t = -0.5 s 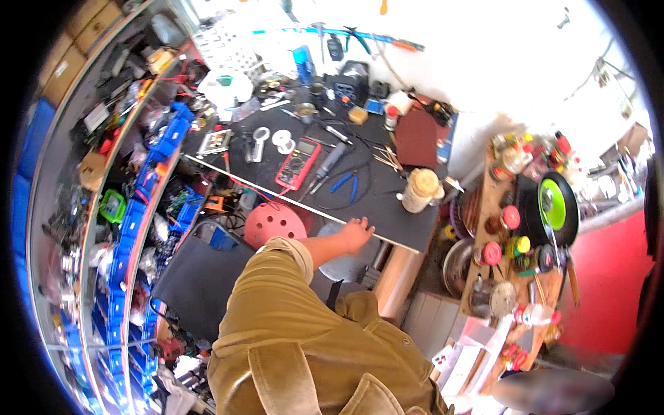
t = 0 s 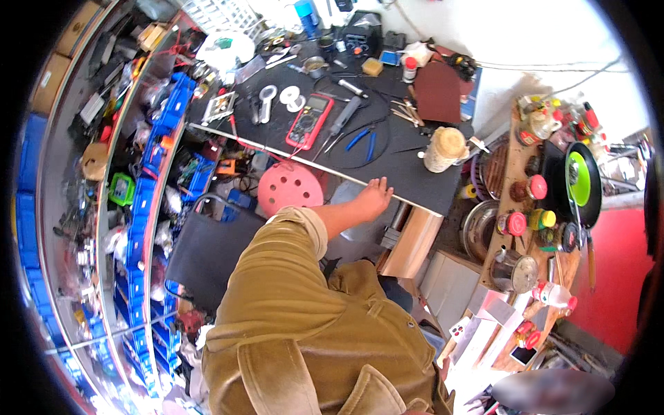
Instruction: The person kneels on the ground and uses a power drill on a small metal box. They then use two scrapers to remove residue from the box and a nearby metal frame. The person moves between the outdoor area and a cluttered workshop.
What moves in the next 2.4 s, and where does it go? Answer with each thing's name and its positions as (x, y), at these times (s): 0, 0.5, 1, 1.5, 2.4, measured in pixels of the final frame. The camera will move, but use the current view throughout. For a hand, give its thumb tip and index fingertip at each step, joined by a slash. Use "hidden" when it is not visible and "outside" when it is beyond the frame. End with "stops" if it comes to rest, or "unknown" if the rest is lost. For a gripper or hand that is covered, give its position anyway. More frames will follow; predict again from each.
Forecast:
left hand: (376, 205)/(390, 186) (371, 204)/(387, 186) (376, 205)/(391, 185) (366, 189)/(377, 178) outside
right hand: (430, 366)/(449, 358) (445, 344)/(459, 333) (455, 335)/(466, 325) (442, 317)/(454, 310) (376, 216)/(385, 216)

